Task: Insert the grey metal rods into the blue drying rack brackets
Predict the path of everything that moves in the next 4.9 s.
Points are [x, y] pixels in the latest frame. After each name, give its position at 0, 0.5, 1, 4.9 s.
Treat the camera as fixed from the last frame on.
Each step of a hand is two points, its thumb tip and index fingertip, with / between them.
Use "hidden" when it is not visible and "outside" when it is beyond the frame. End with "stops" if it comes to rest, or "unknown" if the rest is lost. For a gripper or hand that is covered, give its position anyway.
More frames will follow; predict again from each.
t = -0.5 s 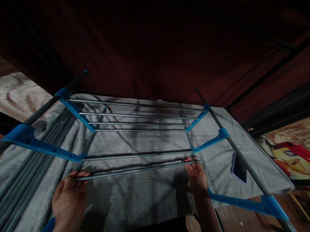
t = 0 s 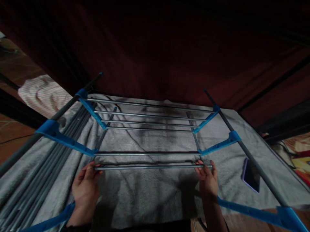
grey metal rod: [153, 167] [152, 166] [151, 165] [155, 156]
left hand: [94, 166]/[94, 164] [94, 166]/[89, 166] [93, 166]/[88, 168] [87, 158]/[87, 158]
right hand: [206, 165]/[211, 161] [204, 165]/[210, 164] [201, 165]/[207, 165] [209, 158]/[215, 154]

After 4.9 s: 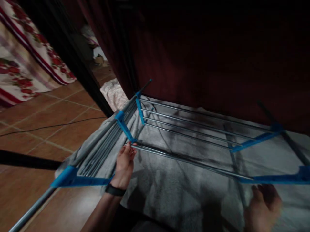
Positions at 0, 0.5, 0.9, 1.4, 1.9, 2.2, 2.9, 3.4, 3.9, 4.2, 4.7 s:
left hand: [130, 143]/[131, 143] [131, 138]/[131, 143] [131, 140]/[130, 147] [131, 139]/[130, 144] [117, 125]/[130, 131] [123, 125]/[131, 133] [128, 129]/[130, 131] [122, 126]/[131, 130] [123, 129]/[134, 133] [125, 129]/[135, 134] [127, 129]/[135, 134]

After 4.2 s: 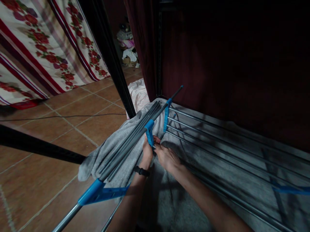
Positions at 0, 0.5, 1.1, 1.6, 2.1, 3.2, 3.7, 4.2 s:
grey metal rod: [206, 181] [205, 181] [204, 177] [202, 175] stops
grey and blue drying rack frame: [208, 155] [209, 156] [212, 155] [226, 161] [216, 156] [216, 156] [231, 161] [234, 161]
left hand: [148, 135]/[157, 141] [150, 135]/[158, 142] [149, 134]/[156, 139] [165, 143]/[162, 139] [172, 110]/[170, 105] [168, 109]/[167, 111] [183, 129]/[181, 113] [197, 121]/[197, 115]
right hand: [156, 150]/[153, 147] [157, 150]/[154, 145] [155, 149]/[154, 147] [200, 124]/[199, 116] [201, 123]/[198, 123] [200, 122]/[195, 122] [201, 121]/[196, 118] [273, 162]/[267, 151]

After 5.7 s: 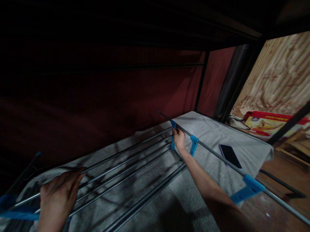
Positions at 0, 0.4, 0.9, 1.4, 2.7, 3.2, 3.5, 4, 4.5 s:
grey and blue drying rack frame: [138, 171] [139, 171] [138, 172] [138, 172] [132, 184] [128, 184] [130, 180] [129, 183] [129, 184]
left hand: [79, 178]/[87, 171] [81, 178]/[85, 172] [81, 179]/[88, 172] [81, 180]/[88, 173] [26, 230]/outside [8, 211]/[9, 207] [13, 205]/[15, 204] [15, 205]/[18, 206] [25, 220]/[21, 212]
right hand: [173, 128]/[171, 130] [173, 129]/[172, 131] [173, 129]/[172, 131] [172, 129]/[171, 129] [173, 134]/[173, 133] [173, 133]/[173, 130] [173, 132]/[173, 129] [174, 132]/[173, 129] [175, 140]/[177, 131]

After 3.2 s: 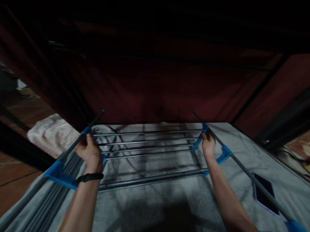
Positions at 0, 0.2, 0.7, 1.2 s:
left hand: [91, 134]/[90, 133] [93, 132]/[93, 132] [93, 133]/[93, 134] [96, 144]/[93, 139]
right hand: [203, 133]/[203, 130] [203, 133]/[203, 130] [204, 133]/[204, 130] [202, 141]/[207, 133]

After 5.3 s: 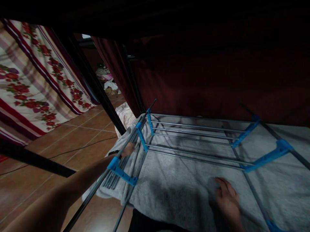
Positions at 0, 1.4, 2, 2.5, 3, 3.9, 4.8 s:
grey metal rod: hidden hidden [169, 101] [179, 166] [176, 182] [191, 180] [191, 181]
right hand: [219, 190]/[215, 181] [219, 187]/[213, 178] [220, 187]/[213, 177] [221, 188]/[215, 178] [235, 190]/[234, 186] [237, 200]/[235, 190] [237, 201]/[230, 190]

